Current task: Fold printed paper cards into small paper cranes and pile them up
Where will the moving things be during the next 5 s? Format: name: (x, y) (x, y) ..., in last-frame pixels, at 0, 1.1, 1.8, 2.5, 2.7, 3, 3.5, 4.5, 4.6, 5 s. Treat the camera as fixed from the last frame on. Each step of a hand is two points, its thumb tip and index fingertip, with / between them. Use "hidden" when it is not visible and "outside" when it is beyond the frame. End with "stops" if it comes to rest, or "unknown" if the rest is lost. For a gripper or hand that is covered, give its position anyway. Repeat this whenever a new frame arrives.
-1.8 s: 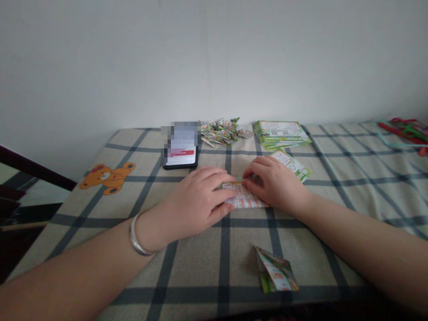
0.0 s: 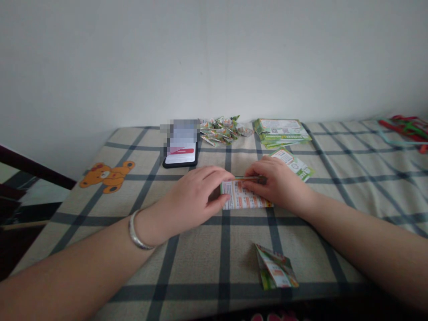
white and orange printed paper card: (245, 193) (244, 191) (240, 185) (234, 180) (234, 180) (235, 180) (235, 179) (233, 182) stops
left hand: (226, 194)/(234, 180) (224, 181)/(231, 172) (223, 177)/(225, 174) (217, 173)/(219, 167) (215, 173)/(217, 162) (216, 174)/(219, 166) (217, 172)/(219, 168) (213, 177)/(216, 174) stops
right hand: (242, 183)/(249, 183) (244, 179)/(246, 175) (246, 176)/(243, 172) (248, 171)/(250, 165) (248, 170)/(250, 166) (248, 171)/(250, 166) (249, 170)/(250, 165) (246, 172)/(244, 171) (246, 172)/(243, 171) (245, 173)/(240, 170)

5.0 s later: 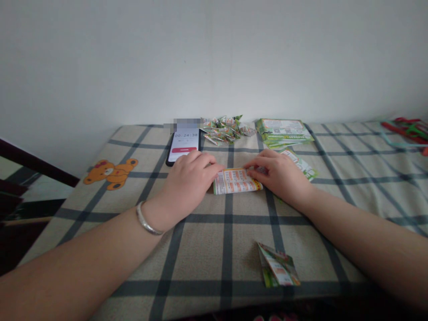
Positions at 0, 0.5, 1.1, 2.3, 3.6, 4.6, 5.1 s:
left hand: (216, 174)/(223, 171) (215, 180)/(225, 181) (215, 197)/(233, 189) (210, 203)/(227, 195) (214, 199)/(228, 200) (212, 198)/(224, 203) (211, 197)/(215, 204)
right hand: (250, 171)/(245, 169) (249, 172)/(244, 170) (250, 171)/(244, 170) (244, 198)/(237, 197) (243, 199)/(237, 200) (252, 195)/(252, 204) (264, 193)/(260, 204)

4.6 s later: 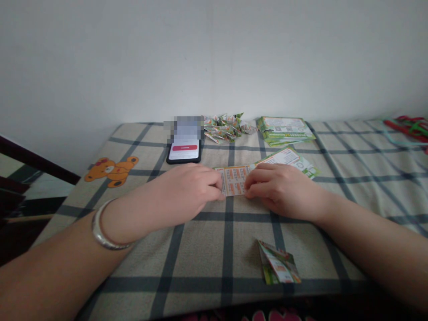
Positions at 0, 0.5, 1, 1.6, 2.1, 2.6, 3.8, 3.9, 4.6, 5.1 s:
left hand: (211, 197)/(223, 202) (210, 196)/(215, 203) (210, 193)/(214, 203) (212, 196)/(216, 199) (221, 196)/(223, 191) (225, 198)/(223, 192) (224, 194)/(228, 193) (224, 197)/(231, 196) (226, 203)/(241, 201) (226, 201)/(239, 199)
right hand: (253, 194)/(253, 203) (265, 191)/(261, 203) (269, 189)/(262, 201) (272, 187)/(265, 199) (259, 193)/(249, 186) (257, 189)/(253, 189) (255, 195)/(249, 196) (255, 195)/(250, 197) (256, 197)/(251, 199) (254, 190)/(251, 185)

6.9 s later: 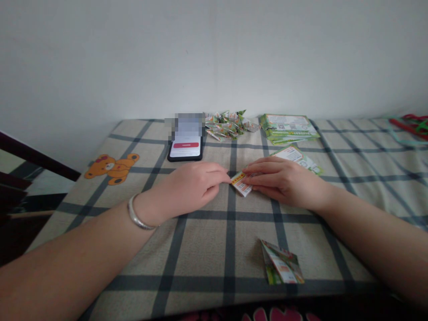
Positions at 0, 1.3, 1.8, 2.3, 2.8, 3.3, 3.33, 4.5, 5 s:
white and orange printed paper card: (243, 181) (244, 177) (244, 178) (243, 178) (243, 178) (244, 177) (244, 177) (242, 173) (243, 172)
left hand: (218, 182)/(232, 183) (225, 189)/(231, 185) (223, 187)/(231, 185) (222, 182)/(230, 182) (222, 182)/(231, 180) (225, 188)/(233, 183) stops
right hand: (255, 191)/(241, 187) (253, 183)/(245, 174) (252, 185)/(244, 177) (252, 186)/(245, 177) (252, 187)/(244, 178) (252, 185)/(244, 177) (252, 185)/(244, 177) (247, 187)/(241, 166) (246, 185)/(241, 160)

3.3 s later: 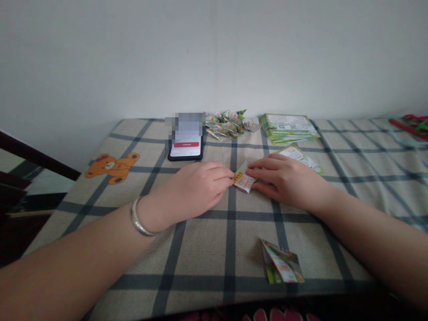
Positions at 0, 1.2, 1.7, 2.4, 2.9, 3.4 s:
right hand: (253, 185)/(245, 177) (248, 187)/(242, 166) (247, 185)/(242, 161) (246, 186)/(240, 161) (248, 183)/(241, 168) (249, 185)/(241, 167)

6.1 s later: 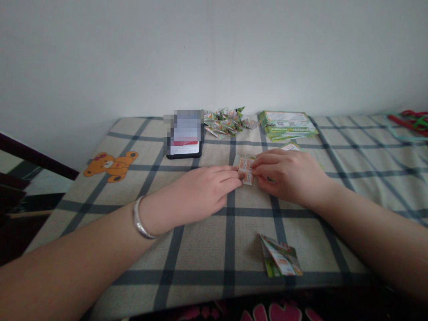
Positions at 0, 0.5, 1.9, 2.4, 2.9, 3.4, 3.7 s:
left hand: (228, 192)/(244, 183) (229, 192)/(244, 184) (229, 193)/(244, 183) (227, 187)/(239, 183) (225, 184)/(231, 181) (225, 181)/(233, 172) (226, 181)/(242, 169)

